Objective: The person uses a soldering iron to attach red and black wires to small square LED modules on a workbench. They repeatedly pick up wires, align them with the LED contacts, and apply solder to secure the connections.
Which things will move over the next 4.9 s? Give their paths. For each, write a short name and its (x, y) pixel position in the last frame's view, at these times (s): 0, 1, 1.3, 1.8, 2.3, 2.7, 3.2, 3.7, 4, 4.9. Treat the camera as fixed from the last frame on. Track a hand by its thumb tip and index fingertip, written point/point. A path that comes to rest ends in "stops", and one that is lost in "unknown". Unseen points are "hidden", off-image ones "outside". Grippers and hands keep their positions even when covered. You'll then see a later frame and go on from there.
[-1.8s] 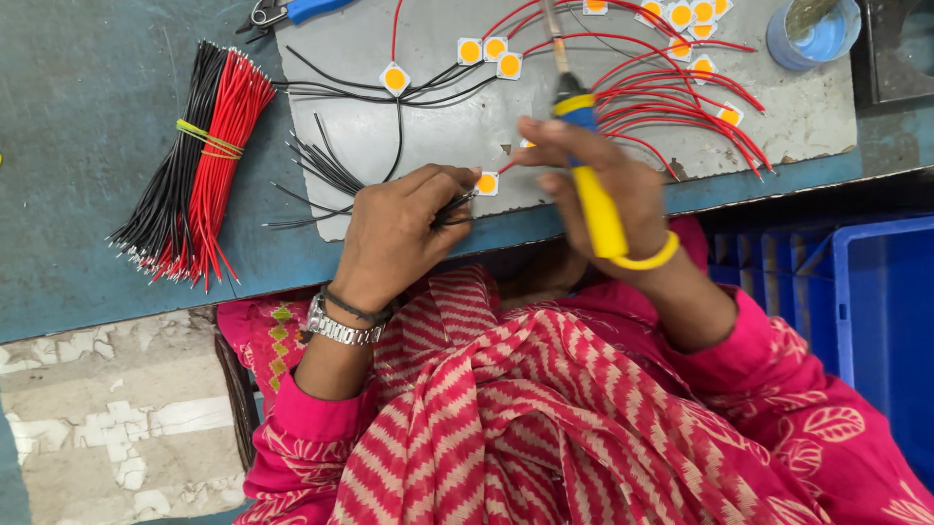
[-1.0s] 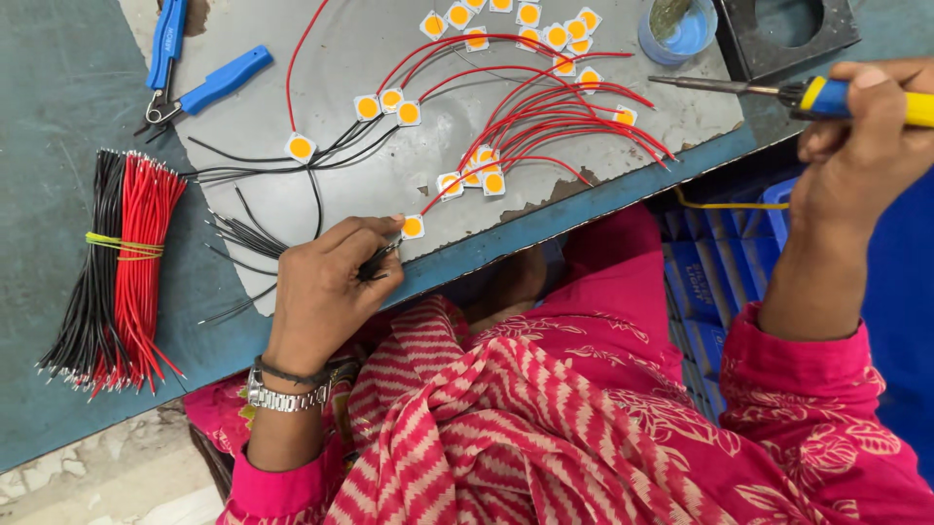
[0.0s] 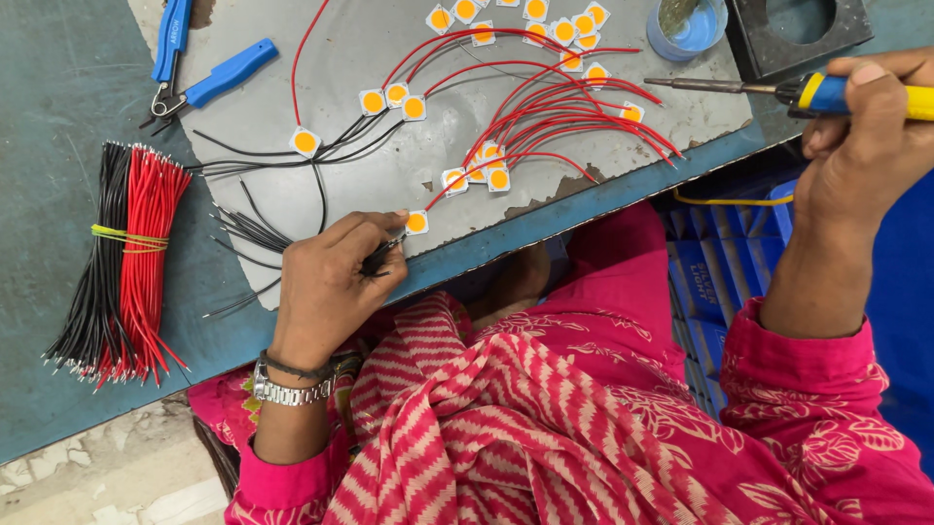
yellow and blue soldering iron: (832, 95) (823, 98) (878, 89) (654, 167) (568, 205) (571, 205) (583, 190) (536, 113) (485, 111) (452, 149)
loose bunch of black wires: (285, 246) (289, 243) (289, 245) (300, 236) (308, 230) (312, 231) (313, 230) (272, 255) (263, 256) (311, 234)
square LED module with red wire: (417, 222) (420, 220) (419, 222) (423, 216) (428, 212) (430, 210) (432, 210) (329, 137) (357, 155) (357, 155)
square LED module with red wire: (455, 181) (455, 181) (455, 181) (455, 181) (455, 181) (455, 181) (455, 181) (455, 181) (459, 169) (417, 206)
left hand: (393, 250)/(387, 240) (396, 248)/(392, 238) (397, 251)/(394, 238) (412, 238)/(407, 225) (419, 240)/(411, 228) (421, 241)/(417, 223) (425, 243)/(422, 216) (359, 189)/(352, 178) (340, 184)/(341, 169) (420, 241)/(405, 222)
right hand: (869, 78)/(846, 91) (864, 75)/(840, 96) (920, 86)/(873, 94) (676, 154)/(668, 142) (559, 202)/(555, 185) (564, 200)/(562, 184) (579, 182)/(580, 171) (521, 170)/(513, 127) (481, 174)/(456, 133) (443, 210)/(429, 174)

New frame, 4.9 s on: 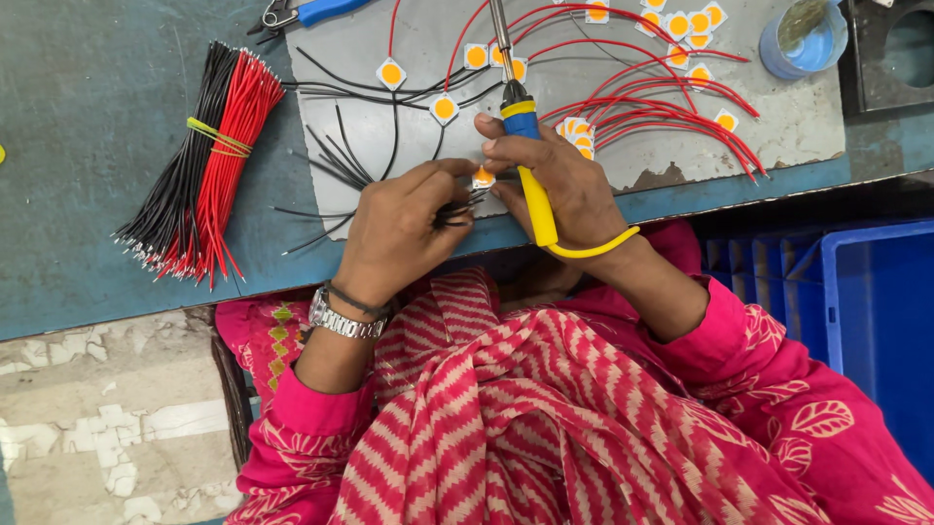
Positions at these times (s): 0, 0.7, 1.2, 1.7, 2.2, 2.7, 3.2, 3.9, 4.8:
yellow and blue soldering iron: (522, 128) (715, 170) (640, 198) (620, 208) (631, 192) (612, 194) (634, 183) (900, 120) (858, 123)
left hand: (467, 214)/(458, 192) (475, 210)/(477, 180) (477, 214)/(476, 187) (474, 209)/(478, 184) (475, 212)/(477, 183) (473, 215)/(474, 188) (472, 204)/(474, 185) (447, 213)/(452, 194) (447, 213)/(442, 205)
right hand: (495, 188)/(496, 148) (736, 188)/(719, 148) (640, 198)/(643, 185) (610, 204)/(613, 192) (622, 184)/(625, 168) (603, 188)/(605, 180) (633, 175)/(634, 160) outside/(928, 132) (880, 117)/(873, 115)

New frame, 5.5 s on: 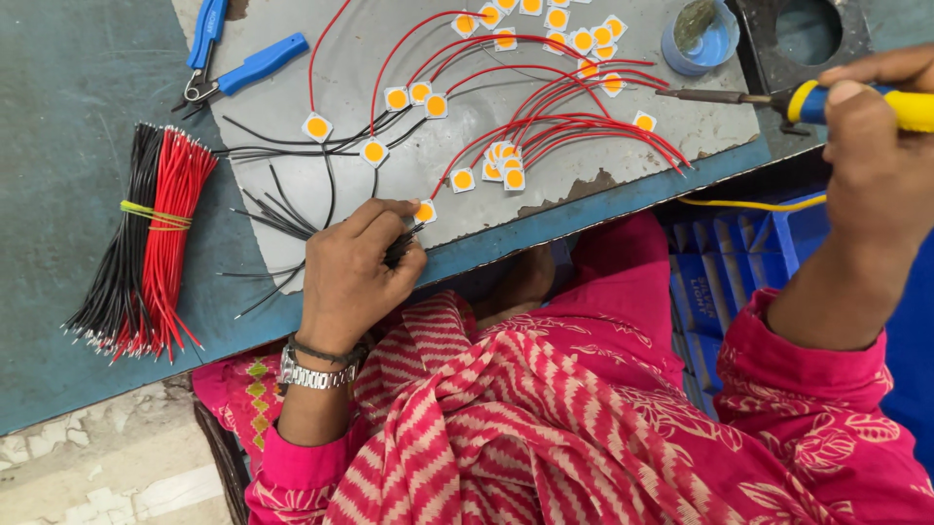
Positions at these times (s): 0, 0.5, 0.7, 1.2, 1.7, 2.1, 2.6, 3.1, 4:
yellow and blue soldering iron: (820, 104) (709, 145) (711, 144) (705, 151) (717, 143) (728, 128) (725, 135) (720, 147) (733, 144)
left hand: (410, 238)/(400, 236) (420, 228)/(410, 225) (419, 228)/(413, 222) (416, 231)/(410, 225) (416, 233)/(413, 223) (418, 234)/(409, 229) stops
right hand: (852, 99)/(841, 102) (727, 123)/(716, 128) (726, 124)/(717, 128) (715, 135)/(713, 134) (738, 122)/(729, 127) (754, 106)/(744, 115) (748, 114)/(739, 120) (740, 128)/(735, 127) (761, 127)/(746, 131)

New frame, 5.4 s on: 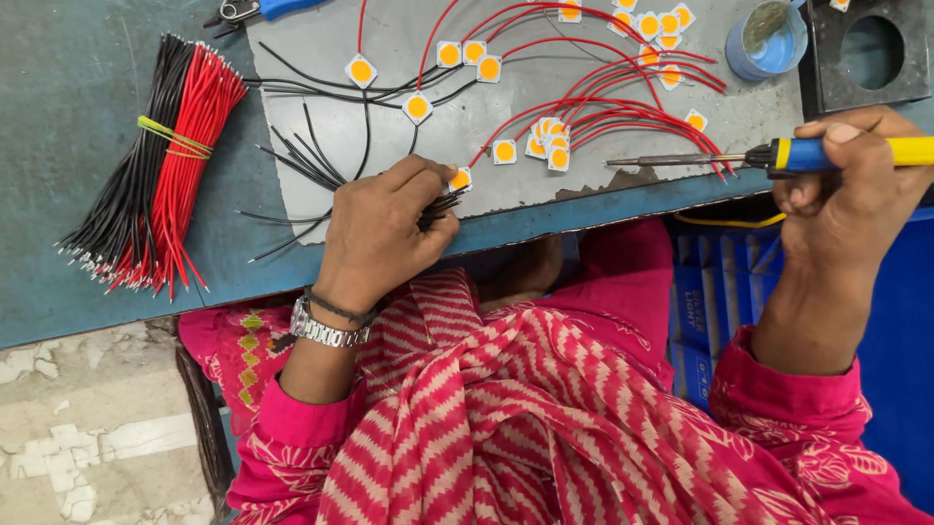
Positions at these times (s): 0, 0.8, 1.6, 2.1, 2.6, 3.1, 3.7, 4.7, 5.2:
yellow and blue soldering iron: (808, 153) (802, 153) (806, 154) (806, 160) (789, 183) (784, 191) (771, 204) (804, 155) (798, 151)
right hand: (846, 138)/(820, 162) (842, 136)/(816, 159) (842, 138)/(820, 158) (845, 145)/(823, 162) (817, 172)/(810, 175) (810, 180)/(800, 177) (784, 212)/(784, 196) (839, 134)/(807, 157) (833, 136)/(814, 150)

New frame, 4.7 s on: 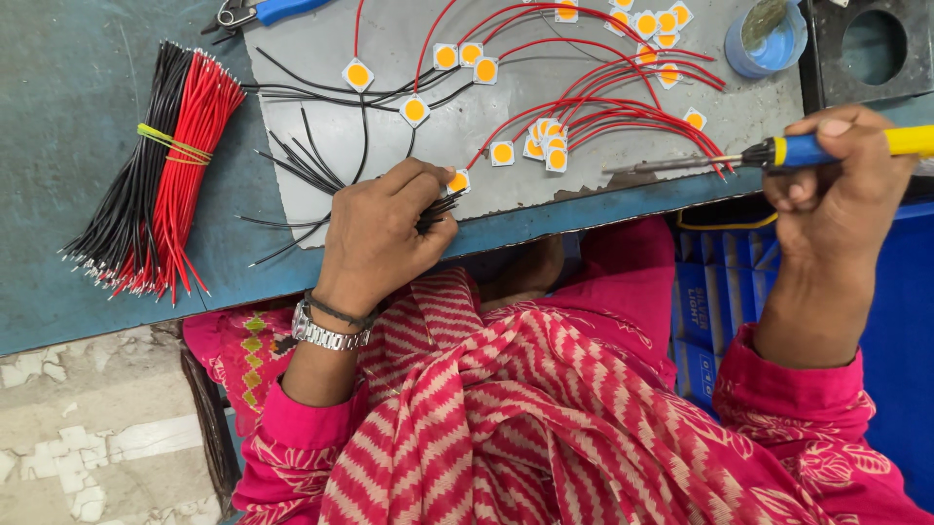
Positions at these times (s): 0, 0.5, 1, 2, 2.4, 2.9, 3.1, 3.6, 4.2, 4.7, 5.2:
yellow and blue soldering iron: (806, 150) (799, 147) (704, 176) (633, 178) (622, 147) (626, 143) (640, 140) (623, 145) (633, 150) (666, 134) (611, 106)
loose bunch of black wires: (337, 188) (337, 189) (336, 186) (342, 184) (343, 183) (346, 182) (345, 183) (343, 183) (345, 182) (342, 183) (306, 187)
square LED module with red wire: (457, 182) (457, 181) (456, 181) (463, 179) (465, 177) (465, 178) (464, 177) (463, 177) (464, 177) (459, 175) (435, 115)
left hand: (441, 208)/(441, 192) (441, 207)/(441, 194) (439, 207)/(435, 196) (450, 210)/(451, 186) (452, 208)/(455, 179) (453, 209)/(457, 178) (451, 210)/(456, 178) (452, 208)/(455, 179) (452, 205)/(455, 176) (450, 211)/(443, 188) (418, 162)/(410, 145)
right hand: (840, 129)/(808, 153) (835, 131)/(816, 146) (736, 169)/(712, 161) (643, 170)/(631, 160) (631, 127)/(616, 132) (635, 121)/(619, 124) (651, 119)/(635, 126) (633, 126)/(618, 128) (639, 136)/(627, 137) (698, 123)/(669, 113) (595, 166)/(595, 120)

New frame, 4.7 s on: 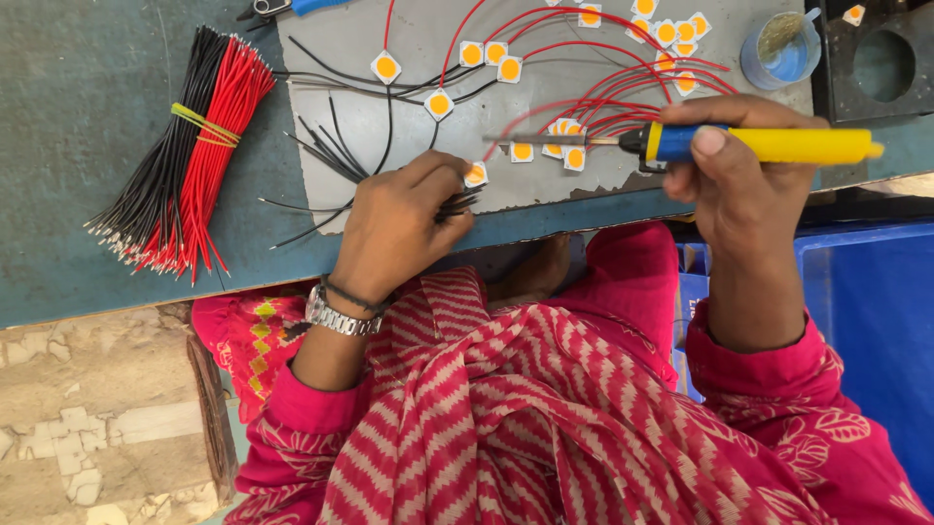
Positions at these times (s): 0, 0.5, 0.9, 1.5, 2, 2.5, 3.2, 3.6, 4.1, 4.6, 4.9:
yellow and blue soldering iron: (679, 143) (626, 113) (540, 142) (546, 125) (545, 129) (599, 139) (662, 202) (644, 198) (638, 202) (647, 196) (639, 196)
loose bunch of black wires: (359, 176) (324, 177) (331, 181) (358, 189) (371, 192) (365, 192) (370, 185) (375, 184) stops
square LED module with red wire: (474, 174) (454, 114) (453, 121) stops
square LED module with red wire: (521, 150) (521, 150) (512, 165) (500, 185) stops
left hand: (462, 209)/(457, 186) (434, 159)/(427, 142) (429, 152)/(430, 131) (464, 196)/(457, 187) (466, 219)/(457, 211) (469, 238)/(458, 212) (475, 223)/(466, 201) (480, 222)/(482, 187) (481, 222)/(483, 184) stops
right hand: (711, 133)/(682, 123) (608, 171)/(610, 127) (525, 186)/(516, 150) (513, 186)/(519, 139) (497, 194)/(514, 150) (573, 183)/(583, 138) (673, 197)/(676, 181) (640, 191)/(646, 178) (629, 194)/(635, 184) (643, 190)/(647, 174) (632, 188)/(637, 177)

